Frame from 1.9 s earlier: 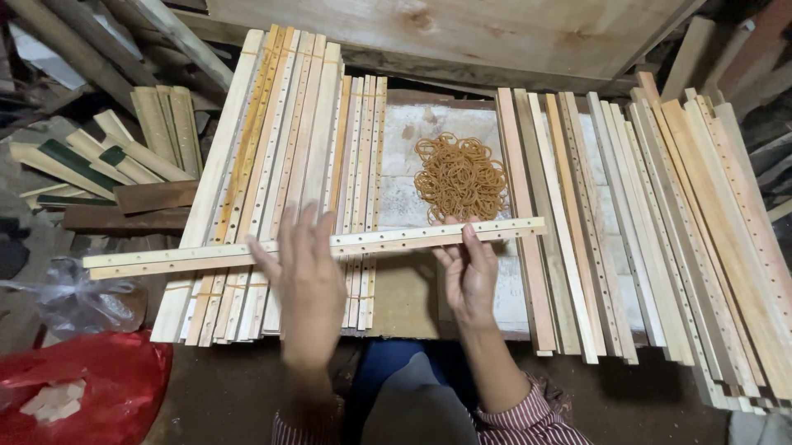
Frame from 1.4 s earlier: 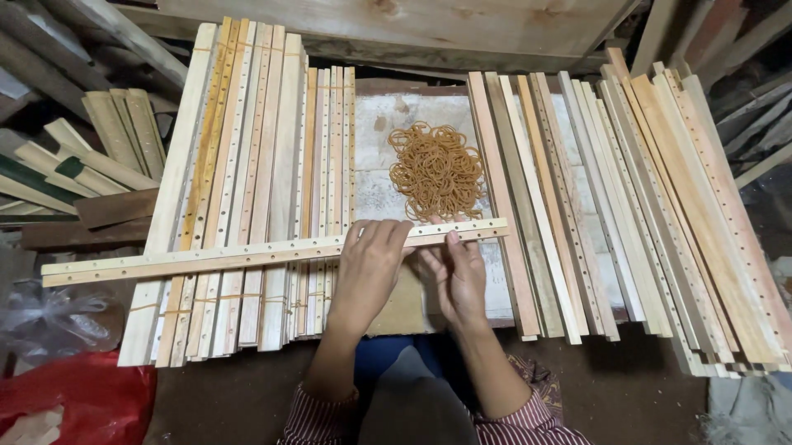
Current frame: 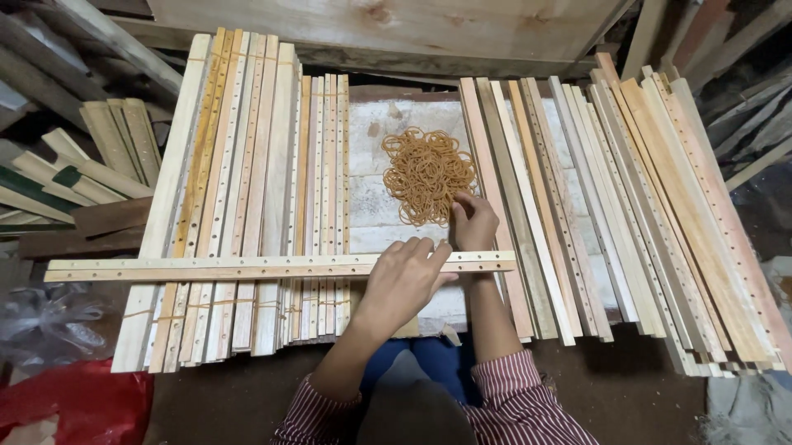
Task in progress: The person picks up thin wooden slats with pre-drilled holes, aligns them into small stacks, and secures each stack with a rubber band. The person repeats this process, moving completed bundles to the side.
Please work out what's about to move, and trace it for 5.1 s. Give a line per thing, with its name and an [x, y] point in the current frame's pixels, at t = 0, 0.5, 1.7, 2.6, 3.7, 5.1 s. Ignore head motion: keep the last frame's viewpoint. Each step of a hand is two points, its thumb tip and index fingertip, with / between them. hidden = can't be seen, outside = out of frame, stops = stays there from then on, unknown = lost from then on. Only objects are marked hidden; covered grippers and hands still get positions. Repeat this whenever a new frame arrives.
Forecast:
bundle of pale drilled slats: [282, 266] [280, 262] [286, 257] [309, 270] [457, 136] [554, 265]
rubber band: [455, 205] [491, 214] [466, 246] [503, 276] [456, 262] hidden
left hand: [453, 276]/[445, 248] [454, 271]/[445, 246] [460, 260]/[469, 228] [469, 287]/[472, 263] [465, 266]/[457, 235] [407, 288]/[440, 263]
right hand: [454, 203]/[458, 194] [485, 202]/[489, 201] [459, 303]/[454, 282] [492, 297]/[495, 263] [446, 293]/[451, 279] [606, 251]/[599, 224]

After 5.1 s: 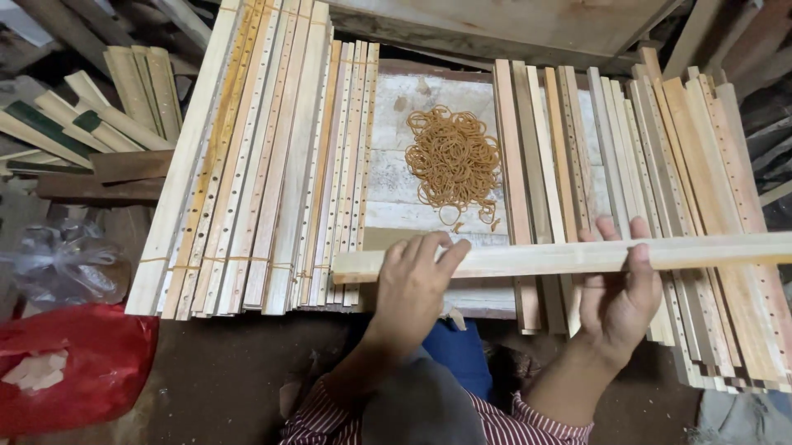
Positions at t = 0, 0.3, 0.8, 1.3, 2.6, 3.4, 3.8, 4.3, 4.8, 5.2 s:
bundle of pale drilled slats: [582, 257] [410, 228] [262, 215] [262, 213] [270, 219] [278, 223] [276, 224] [336, 117] [454, 127] [477, 137]
rubber band: hidden [222, 217] [84, 205] [86, 207] [90, 207] [100, 208] [108, 198] hidden hidden hidden
rubber band: hidden hidden hidden hidden [488, 228] [479, 236] [482, 253] [503, 260] [479, 278] [475, 286]
left hand: [425, 265]/[463, 243] [288, 237]/[308, 200] [410, 226]/[425, 207] [404, 223]/[418, 205] [472, 245]/[446, 219] [478, 253]/[474, 225] [470, 270]/[470, 242] [493, 266]/[477, 244] [479, 249]/[465, 219] [478, 258]/[470, 230]
right hand: [639, 249]/[634, 221] [607, 235]/[594, 222] [460, 219]/[453, 210] [473, 220]/[481, 230] [477, 245]/[481, 210] [532, 247]/[512, 241] [491, 258]/[488, 246] [512, 268]/[506, 252] [473, 289]/[476, 258] [467, 266]/[458, 250]

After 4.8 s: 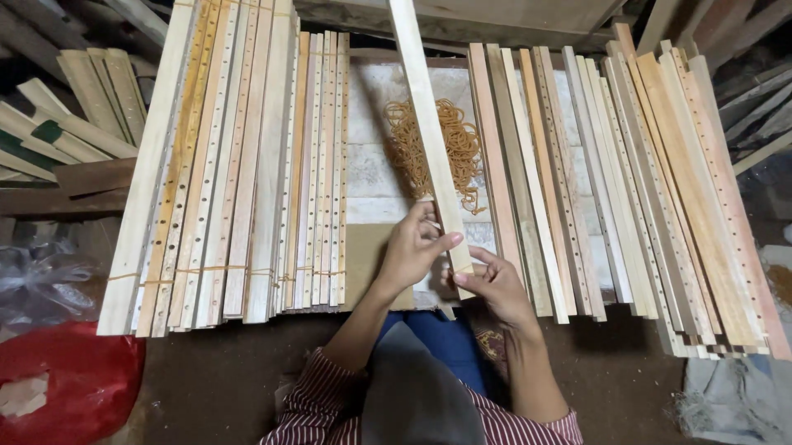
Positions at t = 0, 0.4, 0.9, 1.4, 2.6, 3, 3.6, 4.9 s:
bundle of pale drilled slats: [427, 117] [451, 126] [438, 142] [373, 175] [309, 151] [307, 149] [306, 159] [306, 159]
orange-tan wooden slat: [691, 195] [691, 195] [691, 195] [691, 195] [691, 195] [691, 195] [691, 195] [680, 145]
rubber band: hidden hidden hidden [368, 51] [315, 44] stops
rubber band: [462, 268] [457, 277] [422, 299] [378, 289] hidden hidden [298, 272] [298, 272]
left hand: [459, 239]/[444, 211] [459, 249]/[450, 221] [431, 273]/[424, 241] [380, 259]/[370, 239] [356, 246]/[321, 242] [360, 249]/[319, 244] [504, 281]/[500, 267] [650, 270]/[635, 243]
right hand: [457, 280]/[458, 249] [449, 257]/[440, 242] [421, 299]/[427, 264] [374, 282]/[386, 242] [319, 247]/[318, 221] [312, 253]/[311, 226] [512, 276]/[512, 268] [658, 273]/[694, 268]

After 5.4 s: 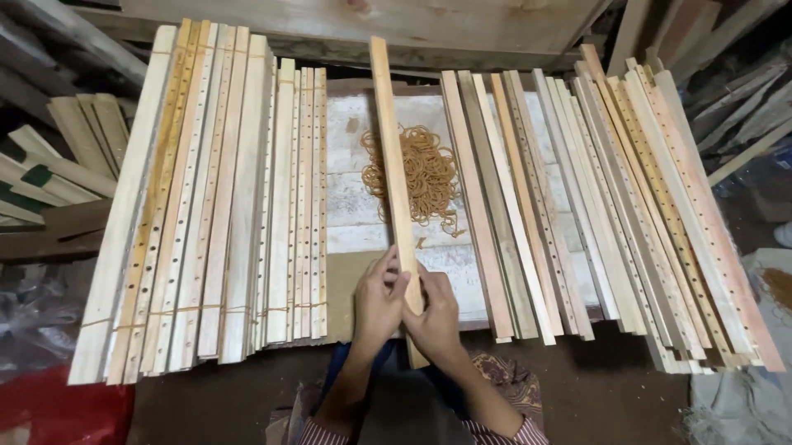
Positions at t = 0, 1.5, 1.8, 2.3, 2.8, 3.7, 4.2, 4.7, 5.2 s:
orange-tan wooden slat: [396, 192] [359, 204] stops
left hand: [408, 277]/[395, 246] [595, 334]/[608, 301] [592, 330]/[595, 290] [594, 319]/[598, 288] [596, 299]/[618, 271] [596, 290]/[609, 272] [594, 291]/[608, 273] [597, 292]/[625, 263] [591, 295]/[628, 259]
right hand: [402, 296]/[420, 263] [696, 291]/[717, 282] [607, 289]/[611, 282] [645, 298]/[661, 283] [615, 292]/[622, 283] [643, 282]/[656, 273] [635, 272]/[672, 261] [613, 267]/[632, 262] [604, 270]/[630, 257]

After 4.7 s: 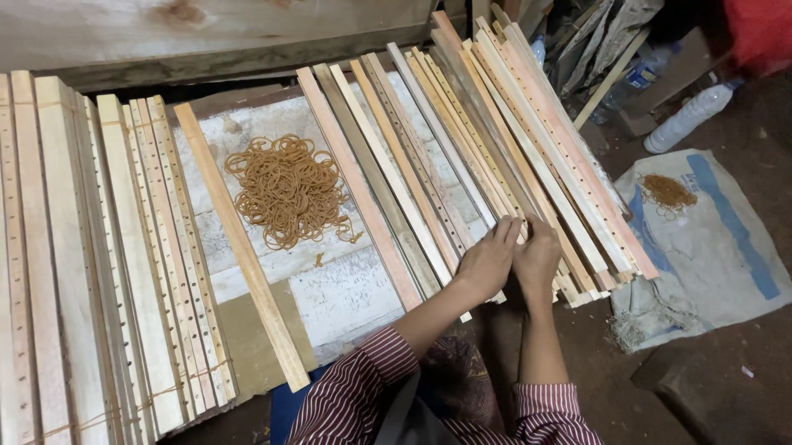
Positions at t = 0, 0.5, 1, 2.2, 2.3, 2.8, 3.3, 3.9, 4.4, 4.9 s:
cream drilled slat: hidden hidden hidden [480, 151] [478, 154] [462, 146] [470, 153] [470, 159] [473, 164] [474, 164]
left hand: [499, 258]/[515, 225] [497, 261]/[518, 219] [504, 243]/[522, 224] [505, 247]/[530, 209] [500, 243]/[536, 211] [491, 253]/[516, 221] [517, 251]/[518, 220] [525, 252]/[512, 222] [520, 258]/[518, 220] [512, 256]/[520, 219]
right hand: [513, 226]/[527, 217] [504, 233]/[523, 214] [568, 242]/[579, 230] [533, 239]/[543, 222] [526, 242]/[535, 227] [514, 247]/[520, 230] [548, 230]/[556, 216] [551, 223]/[560, 206] [533, 225]/[531, 217] [541, 213]/[548, 197]

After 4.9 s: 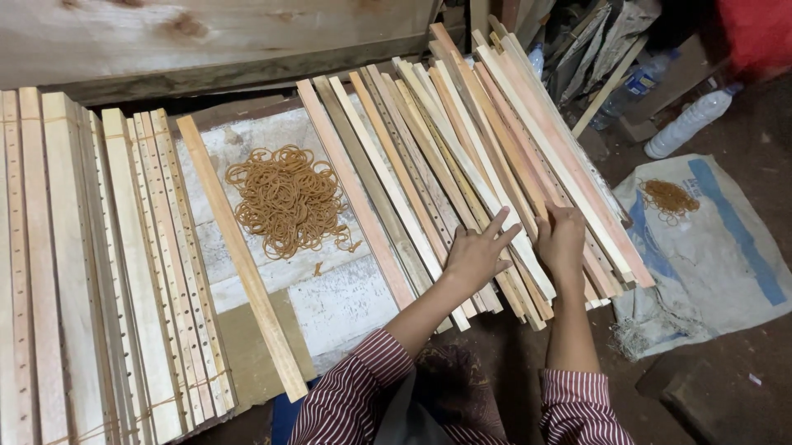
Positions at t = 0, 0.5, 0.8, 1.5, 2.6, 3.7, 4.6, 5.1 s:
orange-tan wooden slat: [240, 256] [240, 256] [240, 256] [240, 256] [240, 257] [242, 257] [262, 217] [282, 256]
grey-brown wooden slat: hidden [524, 188] [526, 198] [525, 178] [234, 265] [236, 263] [253, 230] [268, 287]
orange drilled slat: [507, 161] [480, 187] stops
cream drilled slat: [471, 173] [473, 184] [472, 185] [471, 186] [464, 200] stops
left hand: [511, 264]/[518, 227] [509, 268]/[514, 226] [509, 267]/[513, 226] [520, 276]/[513, 216] [285, 357]/[269, 327] [280, 350]/[262, 328] [291, 392]/[263, 366] [66, 403]/[64, 371]
right hand: [539, 221]/[547, 205] [539, 231]/[529, 220] [561, 256]/[560, 246] [570, 229]/[572, 228] [290, 373]/[285, 330] [293, 365]/[292, 329] [247, 322]/[244, 302] [430, 188]/[417, 175]

